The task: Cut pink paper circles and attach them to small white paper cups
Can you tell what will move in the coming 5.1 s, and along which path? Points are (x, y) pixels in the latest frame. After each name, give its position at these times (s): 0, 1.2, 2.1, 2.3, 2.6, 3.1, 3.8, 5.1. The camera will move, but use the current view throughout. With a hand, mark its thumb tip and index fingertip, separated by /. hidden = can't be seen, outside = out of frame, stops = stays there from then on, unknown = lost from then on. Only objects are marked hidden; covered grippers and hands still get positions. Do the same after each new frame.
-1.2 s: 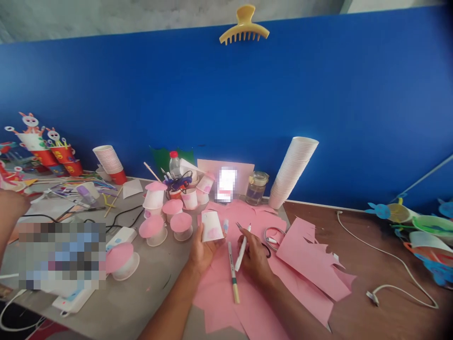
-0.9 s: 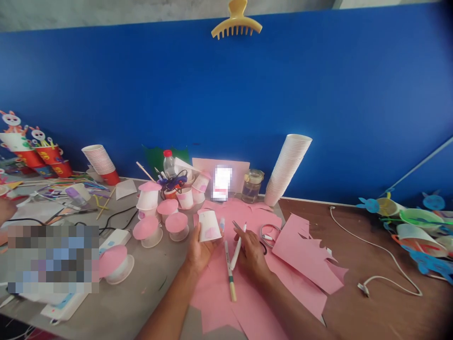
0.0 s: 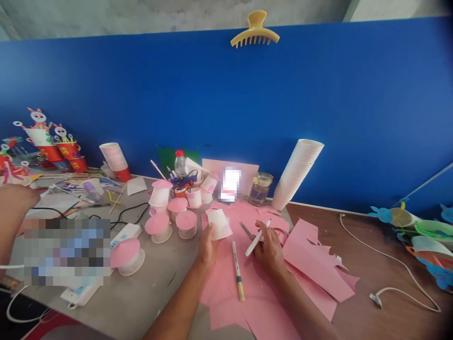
small white paper cup: (219, 225) (224, 225) (237, 231) stops
white marker pen: (256, 240) (274, 248) (268, 245) (268, 245) (268, 245) (244, 246) (267, 214) (250, 216)
left hand: (212, 222)/(218, 216) (219, 226)/(213, 215) (228, 237)/(222, 219) (226, 236)/(221, 219) (224, 234)/(219, 219) (239, 243)/(241, 233) (230, 232)/(232, 234) (237, 236)/(239, 249)
right hand: (260, 240)/(255, 223) (284, 245)/(274, 232) (277, 239)/(268, 230) (277, 238)/(268, 231) (276, 235)/(270, 229) (248, 238)/(249, 230) (255, 221)/(249, 225) (240, 232)/(239, 242)

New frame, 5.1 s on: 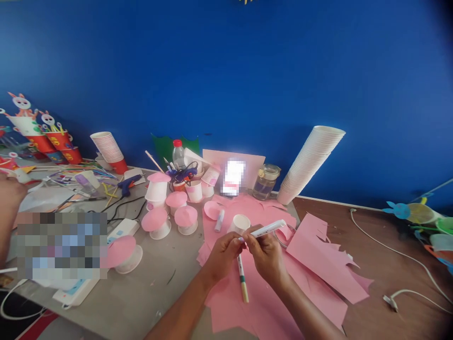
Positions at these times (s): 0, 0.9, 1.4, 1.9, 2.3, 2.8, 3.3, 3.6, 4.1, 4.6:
small white paper cup: (241, 226) (241, 226) (241, 226) (239, 230) (235, 230) (230, 227) (225, 225) (234, 231) (240, 234) (240, 234)
white marker pen: (265, 230) (262, 229) (277, 218) (231, 210) stops
marker with beige end: (242, 278) (242, 278) (242, 278) (242, 278) (242, 278) (238, 283) (239, 268) (272, 251) (251, 244) (247, 253)
left hand: (241, 237)/(243, 250) (235, 235)/(248, 246) (228, 228)/(223, 220) (237, 234)/(228, 217) (236, 231)/(232, 216) unknown
right hand: (244, 233)/(244, 243) (254, 228)/(250, 239) (269, 217)/(272, 220) (254, 229)/(249, 220) (251, 231)/(243, 224) (243, 261)/(231, 262) (249, 262)/(238, 259) (255, 244)/(249, 243) (261, 233)/(248, 228) (263, 229)/(256, 219)

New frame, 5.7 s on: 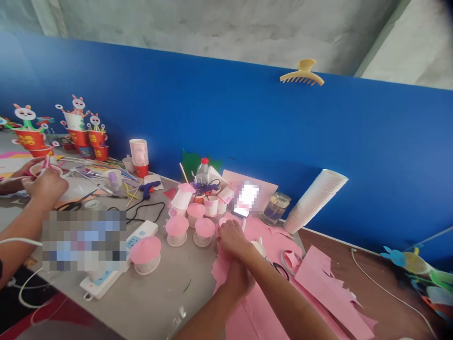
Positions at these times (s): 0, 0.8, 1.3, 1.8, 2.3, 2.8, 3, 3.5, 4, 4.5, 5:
pink paper circle: (224, 223) (238, 216) (260, 251) (258, 251) (256, 248) (254, 248) (254, 249) (275, 246) (273, 250) (273, 250) (276, 248)
right hand: (220, 238)/(220, 238) (245, 219)/(237, 217) (268, 242)/(266, 241) (266, 244)/(262, 244) (257, 255)/(257, 238) (253, 259)/(249, 243) (254, 259)/(250, 243) (285, 244)/(277, 241) (277, 245)/(276, 241) (283, 244)/(280, 254) (282, 244)/(284, 238)

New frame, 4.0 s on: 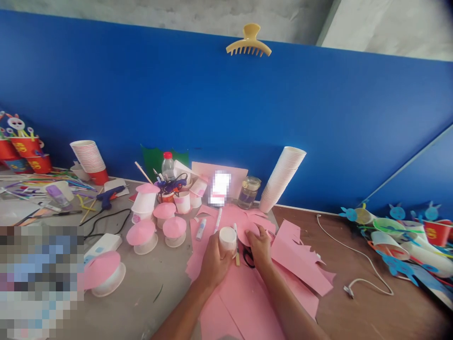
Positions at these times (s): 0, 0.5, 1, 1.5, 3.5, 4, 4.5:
pink paper circle: (247, 233) (246, 234) (249, 231) (248, 230) (192, 229) (195, 230) (197, 231)
white and blue glue tube: (201, 228) (201, 228) (201, 228) (201, 228) hidden hidden (223, 197)
left hand: (229, 251)/(225, 233) (226, 248)/(223, 231) (222, 246)/(218, 224) (213, 237)/(209, 222) (178, 231)/(186, 225) unknown
right hand: (248, 229)/(248, 225) (254, 227)/(252, 236) (253, 227)/(256, 220) (254, 228)/(258, 220) (213, 231)/(209, 227) unknown

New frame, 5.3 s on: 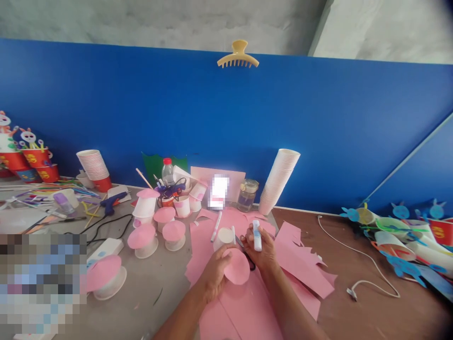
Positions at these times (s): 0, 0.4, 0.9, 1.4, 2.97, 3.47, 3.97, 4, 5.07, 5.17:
pink paper circle: (236, 267) (235, 266) (237, 280) (237, 280) (228, 252) (232, 255) (236, 257) (234, 256) stops
white and blue glue tube: (257, 235) (253, 239) (250, 237) (265, 218) (249, 230) (210, 284) hidden hidden (245, 265) (243, 265)
left hand: (234, 251)/(239, 247) (236, 258)/(241, 251) (239, 260)/(239, 248) (235, 252)/(237, 253) (217, 240)/(234, 240) unknown
right hand: (258, 224)/(251, 227) (255, 228)/(246, 230) (253, 230)/(247, 230) (268, 219)/(266, 221) (239, 239)/(242, 222) (227, 276)/(226, 238) unknown

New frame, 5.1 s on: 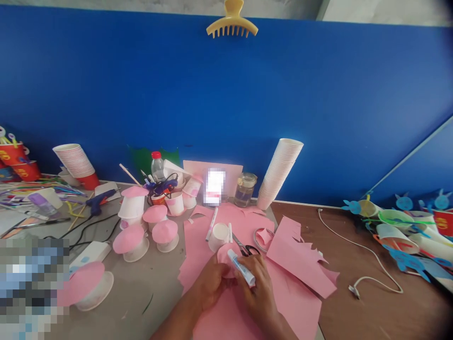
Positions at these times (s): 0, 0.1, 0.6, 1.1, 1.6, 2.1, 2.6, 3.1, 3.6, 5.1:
white and blue glue tube: (242, 269) (240, 270) (237, 266) (242, 264) (250, 266) (241, 265) (236, 268) (253, 261) (262, 254) (253, 251)
left hand: (236, 271)/(238, 255) (239, 271)/(239, 258) (241, 264)/(243, 250) (236, 260)/(237, 246) (233, 257)/(234, 248) (237, 264)/(239, 247) (238, 263)/(240, 255) (236, 267)/(238, 248) (235, 269)/(237, 247) (225, 249)/(233, 242)
right hand: (240, 269)/(236, 262) (239, 271)/(233, 263) (237, 269)/(231, 260) (241, 264)/(237, 257) (246, 265)/(244, 259) (240, 262)/(235, 257) (236, 269)/(231, 263) (250, 259)/(248, 254) (256, 254)/(255, 248) (246, 255)/(250, 238)

